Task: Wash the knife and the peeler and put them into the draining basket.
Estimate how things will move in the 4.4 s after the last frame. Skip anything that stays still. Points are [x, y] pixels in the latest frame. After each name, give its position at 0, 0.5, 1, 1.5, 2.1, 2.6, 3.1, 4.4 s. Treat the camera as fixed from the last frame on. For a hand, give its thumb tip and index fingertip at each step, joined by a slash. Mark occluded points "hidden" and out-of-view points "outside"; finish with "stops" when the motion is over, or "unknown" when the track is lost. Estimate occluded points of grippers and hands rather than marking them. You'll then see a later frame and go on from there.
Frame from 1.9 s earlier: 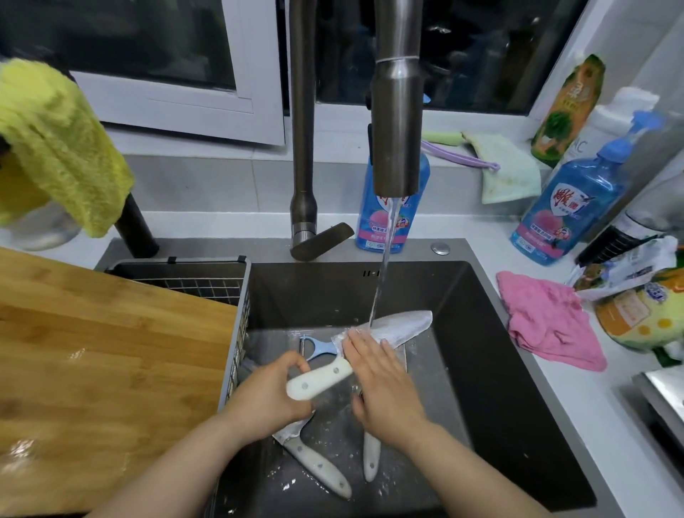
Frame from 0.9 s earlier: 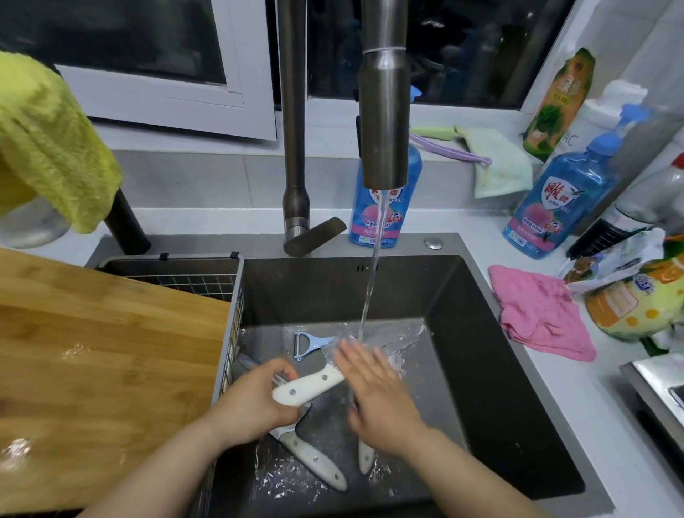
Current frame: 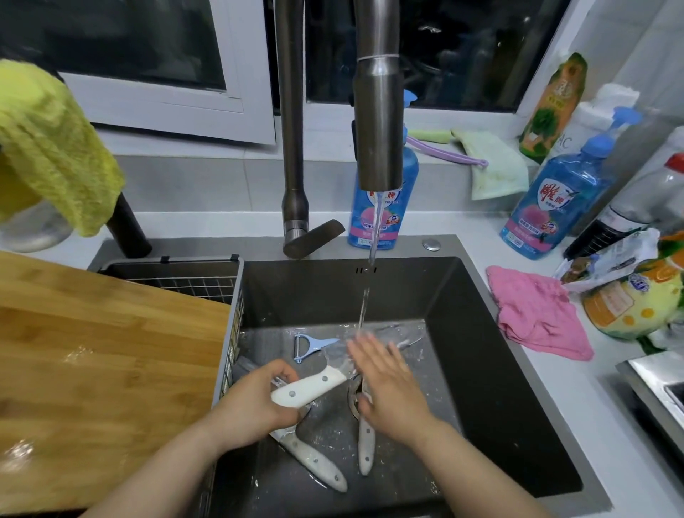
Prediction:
white-handled pointed knife: [340, 368] [342, 370] [340, 376] [330, 383] [266, 379] [122, 390] [183, 370] [214, 398]
left hand: [301, 410]/[300, 387] [295, 414]/[295, 389] [291, 425]/[292, 397] [284, 438]/[279, 414] [201, 465]/[190, 443] [45, 457]/[41, 428] [134, 418]/[120, 401] [184, 423]/[192, 431]
right hand: [361, 413]/[353, 348] [390, 372]/[397, 316] [377, 397]/[383, 330] [367, 469]/[345, 382] [372, 372]/[372, 339] [205, 402]/[201, 357] [201, 409]/[198, 362] [352, 411]/[341, 401]

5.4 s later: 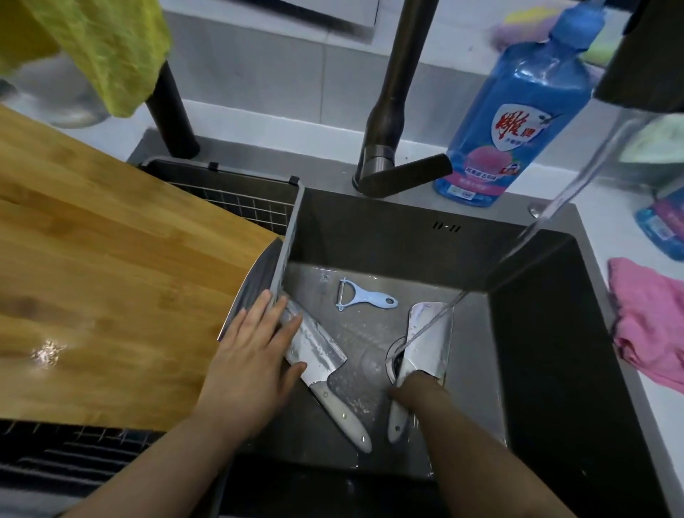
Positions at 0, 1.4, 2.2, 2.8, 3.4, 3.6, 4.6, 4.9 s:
short white-handled cleaver: [419, 355] [511, 429] [509, 430] [464, 410] [501, 445] [480, 423] [520, 428] [515, 428]
left hand: [303, 362]/[290, 331] [395, 381]/[435, 324] [427, 383]/[462, 310] [436, 394]/[469, 313] [397, 366]/[402, 275] [421, 395]/[451, 314] [403, 360]/[410, 275] [426, 387]/[422, 298]
right hand: [385, 387]/[403, 386] [457, 411]/[450, 373] [458, 404]/[450, 369] [451, 409]/[445, 380] [458, 413]/[454, 389] [451, 411]/[449, 388] [469, 406]/[462, 375] [467, 402]/[457, 370]

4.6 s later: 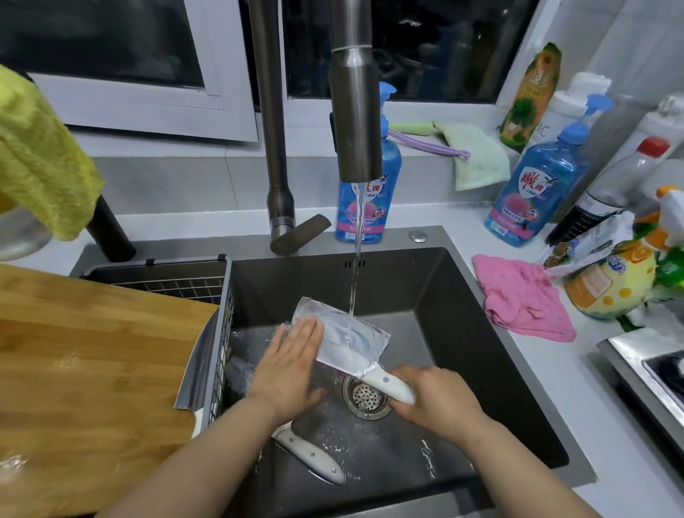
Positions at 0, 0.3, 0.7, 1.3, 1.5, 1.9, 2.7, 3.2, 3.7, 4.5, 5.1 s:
short white-handled cleaver: [359, 359] [358, 359] [355, 358] [367, 351] [380, 345] [381, 342] [325, 339] [324, 356] [325, 357] [326, 358] [321, 353]
left hand: [333, 371]/[318, 302] [352, 385]/[328, 315] [333, 373]/[325, 306] [310, 357]/[298, 331] [345, 383]/[334, 376] [368, 420]/[355, 399] [300, 377]/[288, 359] [291, 381]/[287, 362] [298, 381]/[292, 356] [303, 382]/[297, 355] [295, 380]/[290, 349]
right hand: [387, 389]/[380, 369] [385, 387]/[376, 366] [380, 388]/[372, 363] [377, 394]/[377, 364] [372, 380]/[368, 377] [355, 366]/[348, 364] [333, 394]/[319, 348] [343, 358]/[329, 302] [353, 363]/[349, 305] [337, 369]/[327, 312] [347, 380]/[345, 317]

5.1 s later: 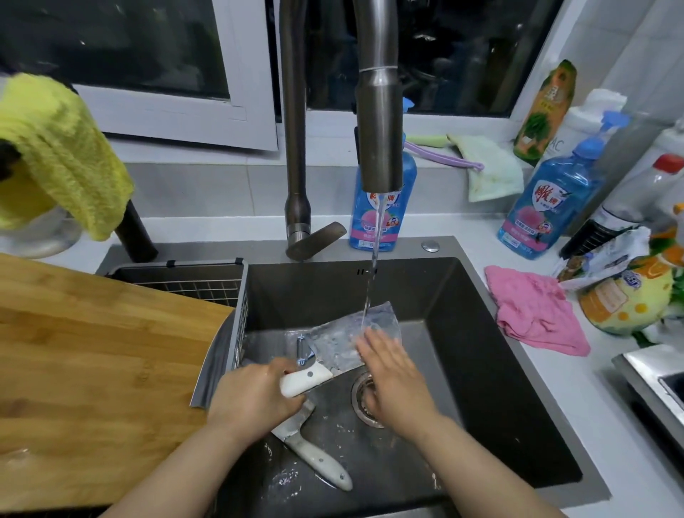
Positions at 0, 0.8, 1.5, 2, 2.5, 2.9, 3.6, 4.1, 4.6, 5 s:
short white-handled cleaver: [333, 358] [335, 371] [319, 374] [245, 354] [166, 380] [199, 376] [206, 370] [198, 370] stops
long white-handled cleaver: [289, 427] [289, 427] [289, 427] [289, 427] [289, 427] [289, 427] [289, 427] [289, 427] [292, 420] [294, 412]
left hand: [308, 382]/[304, 352] [307, 397]/[301, 368] [302, 418]/[282, 417] [210, 415]/[194, 438] [160, 413]/[151, 420] [193, 404]/[176, 410] [207, 400]/[190, 396] [255, 371]/[236, 335] [261, 391]/[241, 360] [259, 395]/[245, 377]
right hand: [359, 386]/[358, 322] [380, 364]/[371, 313] [360, 347]/[351, 360] [283, 315]/[267, 327] [234, 350]/[218, 325] [238, 356]/[218, 327] [276, 367]/[252, 350] [302, 422]/[309, 414] [300, 445]/[303, 430] [300, 450]/[304, 433]

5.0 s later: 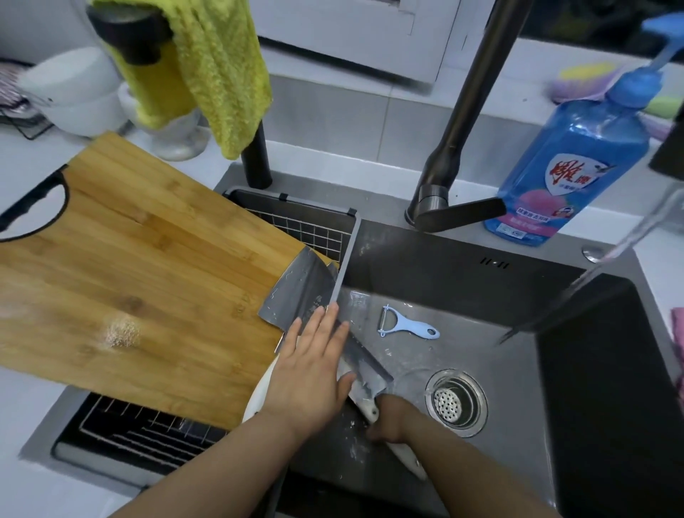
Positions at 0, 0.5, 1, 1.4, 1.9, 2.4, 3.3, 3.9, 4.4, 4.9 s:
long white-handled cleaver: [366, 385] [428, 383] [487, 393] [476, 375] [476, 394] [470, 382] [470, 371] [476, 382] stops
left hand: [349, 373]/[334, 342] [346, 400]/[327, 363] [452, 406]/[475, 339] [466, 459]/[485, 377] [424, 363]/[430, 295] [444, 381]/[453, 310] [469, 410]/[491, 343] [430, 363]/[439, 297] [416, 364]/[424, 296] [422, 376]/[426, 306]
right hand: [366, 429]/[372, 411] [447, 419]/[451, 404] [523, 440]/[521, 420] [515, 444]/[496, 407] [518, 456]/[508, 432] [508, 451]/[501, 426] [501, 423]/[497, 397] [508, 431]/[504, 403] [505, 439]/[504, 415] [504, 440]/[500, 408]

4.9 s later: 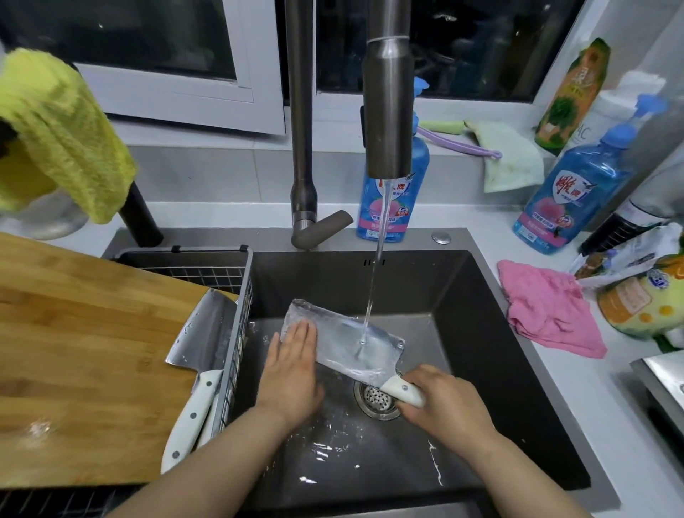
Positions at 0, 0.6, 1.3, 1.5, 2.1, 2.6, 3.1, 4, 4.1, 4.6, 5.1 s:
long white-handled cleaver: [369, 361] [349, 355] [374, 363] [383, 355] [391, 343] [367, 343] [346, 340] [346, 354] [346, 352] [343, 355] [343, 349]
left hand: [323, 366]/[313, 307] [378, 382]/[387, 321] [308, 362]/[284, 309] [318, 368]/[309, 343] [382, 442]/[373, 425] [325, 389]/[322, 362] [296, 378]/[305, 348] [294, 386]/[302, 357] [296, 384]/[305, 356] [299, 388]/[306, 362] [294, 382]/[292, 349]
right hand: [390, 394]/[388, 372] [376, 383]/[376, 373] [392, 396]/[395, 369] [390, 399]/[389, 374] [365, 379]/[366, 359] [334, 378]/[333, 369] [352, 410]/[344, 343] [398, 373]/[403, 311] [382, 396]/[392, 325] [344, 373]/[338, 310] [344, 442]/[334, 357]

